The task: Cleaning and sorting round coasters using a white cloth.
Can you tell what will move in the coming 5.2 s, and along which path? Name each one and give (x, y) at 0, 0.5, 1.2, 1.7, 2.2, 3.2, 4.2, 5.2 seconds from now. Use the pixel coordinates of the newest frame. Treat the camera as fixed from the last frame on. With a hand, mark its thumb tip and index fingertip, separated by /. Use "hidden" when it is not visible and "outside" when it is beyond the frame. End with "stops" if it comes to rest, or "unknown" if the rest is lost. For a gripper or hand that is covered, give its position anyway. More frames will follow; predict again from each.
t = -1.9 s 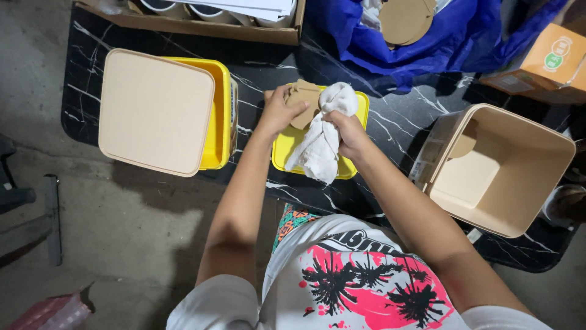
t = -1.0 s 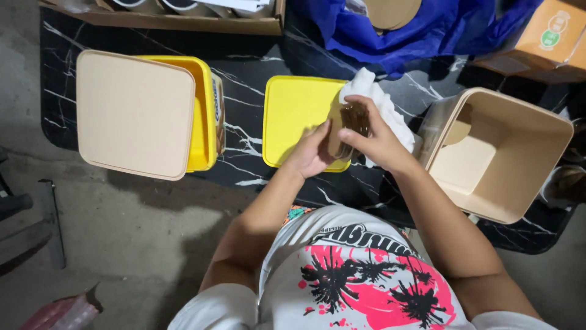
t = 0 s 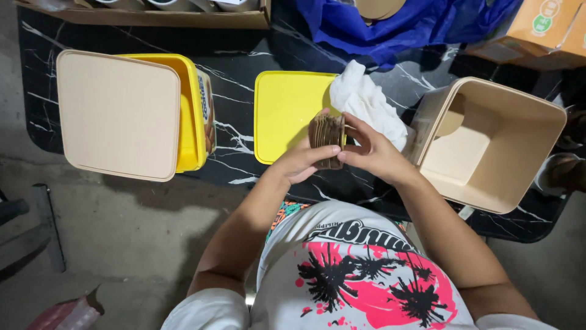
stack of round brown coasters: (328, 141) (338, 141) (342, 137) (346, 138) stops
left hand: (336, 150)/(329, 111) (344, 157)/(330, 110) (346, 154)/(332, 110) (349, 155)/(334, 110) (352, 158)/(334, 109) (355, 161)/(333, 109) (348, 155)/(335, 107) (347, 159)/(336, 111)
right hand: (341, 157)/(342, 116) (360, 155)/(347, 113) (353, 145)/(349, 113) (360, 141)/(353, 113) (361, 142)/(354, 114) (361, 142)/(357, 114) (357, 141)/(355, 114) (352, 145)/(354, 117)

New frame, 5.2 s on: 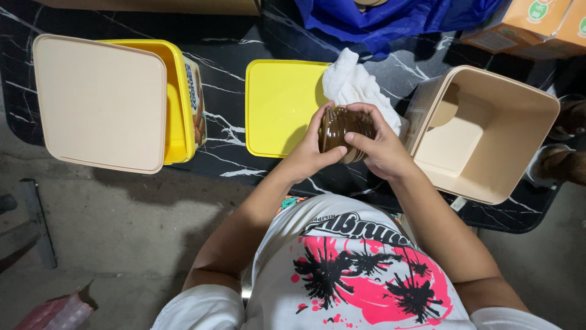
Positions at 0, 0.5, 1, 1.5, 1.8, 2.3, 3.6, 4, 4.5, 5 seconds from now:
stack of round brown coasters: (346, 132) (347, 133) (348, 133) (350, 133) (350, 133) (349, 133) (361, 130) (374, 128) (433, 166) (462, 163)
left hand: (343, 152)/(332, 104) (343, 153)/(332, 103) (344, 155)/(333, 103) (346, 153)/(334, 102) (347, 154)/(334, 103) (346, 154)/(334, 103) (284, 95)/(246, 68) (337, 119)/(329, 96) (417, 153)/(421, 141) (451, 148)/(443, 141)
right hand: (348, 138)/(350, 110) (359, 135)/(354, 105) (349, 136)/(353, 110) (358, 132)/(358, 109) (350, 136)/(356, 110) (357, 134)/(355, 109) (366, 127)/(373, 109) (379, 128)/(392, 106) (473, 138)/(451, 144) (511, 125)/(486, 117)

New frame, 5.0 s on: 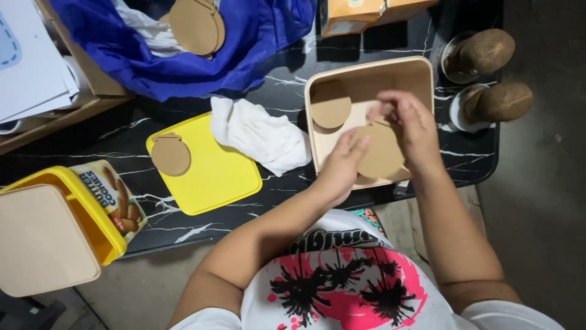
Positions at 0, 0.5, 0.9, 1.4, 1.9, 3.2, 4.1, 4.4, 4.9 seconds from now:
white cloth: (260, 134) (260, 134) (260, 134) (260, 134) (260, 134) (260, 134) (260, 134) (260, 134) (282, 138)
stack of round brown coasters: (380, 151) (374, 95) (375, 93) (349, 97) (326, 103) (324, 105) (311, 110) (316, 121) (316, 121)
left hand: (365, 139)/(364, 129) (332, 138)/(326, 137) (325, 129)/(322, 120) (310, 121)/(325, 113) (322, 119)/(329, 112) (320, 116)/(324, 109) (344, 115)/(342, 112) (354, 130)/(348, 114) (248, 111)/(236, 85)
right hand: (403, 101)/(382, 97) (379, 106)/(381, 92) (381, 97)/(383, 89) (360, 99)/(358, 89) (339, 106)/(334, 98) (355, 99)/(346, 93) (354, 90)/(345, 88) (382, 77)/(382, 65) (252, 116)/(247, 76)

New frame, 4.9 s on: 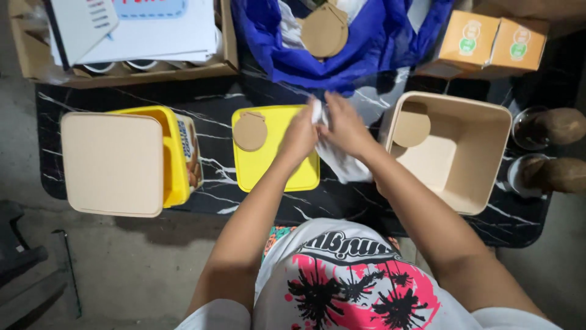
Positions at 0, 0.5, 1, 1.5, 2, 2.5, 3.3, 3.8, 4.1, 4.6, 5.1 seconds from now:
white cloth: (341, 154) (353, 138) (390, 96) (353, 86) (371, 84) (383, 89) (387, 79) (381, 84) (396, 89) (399, 83) (390, 79)
round brown coaster: (323, 32) (336, 33) (331, 48) (339, 65) (347, 82) (355, 99) (355, 98) (355, 98) (372, 99) (369, 85) (364, 86)
left hand: (318, 122)/(316, 97) (335, 41)/(327, 14) (328, 53)/(318, 36) (351, 107)/(350, 107) (360, 108)/(362, 100) (350, 95)/(354, 84) (369, 105)/(371, 87) (357, 98)/(359, 85) (370, 109)/(370, 95) (363, 98)/(360, 81) (376, 101)/(380, 86)
right hand: (320, 127)/(329, 92) (371, 109)/(367, 115) (428, 69)/(411, 77) (354, 90)/(359, 71) (366, 84)/(375, 74) (374, 84)/(381, 77) (390, 82)/(376, 85) (396, 87)/(398, 75) (398, 91)/(398, 76) (397, 79)/(400, 67) (390, 79)/(387, 70)

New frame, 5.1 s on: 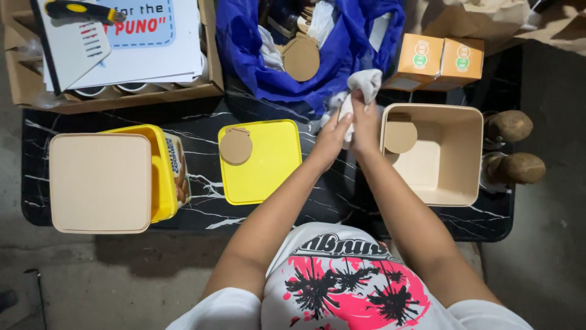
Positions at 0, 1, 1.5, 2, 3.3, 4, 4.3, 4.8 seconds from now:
white cloth: (357, 93) (355, 95) (360, 90) (365, 90) (374, 88) (352, 90) (359, 90) (356, 87)
round brown coaster: (335, 100) (327, 103) (280, 124) (234, 138) (239, 144) stops
round brown coaster: (300, 59) (300, 59) (300, 59) (300, 59) (345, 81) hidden hidden hidden
left hand: (348, 114)/(349, 102) (323, 108)/(321, 105) (271, 131)/(272, 122) (233, 136)/(220, 125) (336, 109)/(341, 65) (347, 129)/(348, 121) (348, 123)/(348, 114) (344, 116)/(344, 113)
right hand: (357, 93)/(354, 87) (343, 103)/(338, 98) (367, 66)/(370, 64) (379, 70)/(376, 68) (375, 92)/(364, 84) (349, 98)/(362, 73) (373, 74)/(360, 83) (360, 81)/(347, 89)

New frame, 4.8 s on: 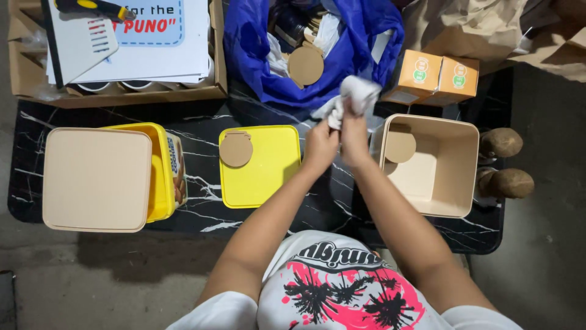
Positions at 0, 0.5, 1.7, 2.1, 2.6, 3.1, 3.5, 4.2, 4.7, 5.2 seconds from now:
white cloth: (352, 100) (361, 100) (353, 113) (361, 100) (356, 105) (357, 102) (354, 102) (353, 102) (364, 105) (357, 110)
round brown coaster: hidden (332, 103) hidden hidden hidden (243, 138) (235, 144) (232, 146) stops
round brown coaster: (305, 65) (305, 65) (305, 65) (305, 65) (305, 65) (305, 65) (305, 65) (305, 65) (307, 56) (311, 55)
left hand: (339, 127)/(340, 124) (327, 115)/(327, 104) (340, 123)/(338, 105) (341, 117)/(339, 115) (328, 123)/(326, 125) (236, 139)/(234, 140) (225, 143)/(210, 139) (246, 129)/(238, 122) (313, 74)/(316, 40) (325, 71)/(304, 39)
right hand: (356, 94)/(343, 101) (363, 96)/(344, 96) (350, 112)/(347, 105) (354, 94)/(357, 90) (350, 105)/(349, 99) (370, 82)/(360, 80) (367, 86)/(355, 84) (363, 93)/(357, 87) (369, 116)/(364, 101) (375, 108)/(362, 97)

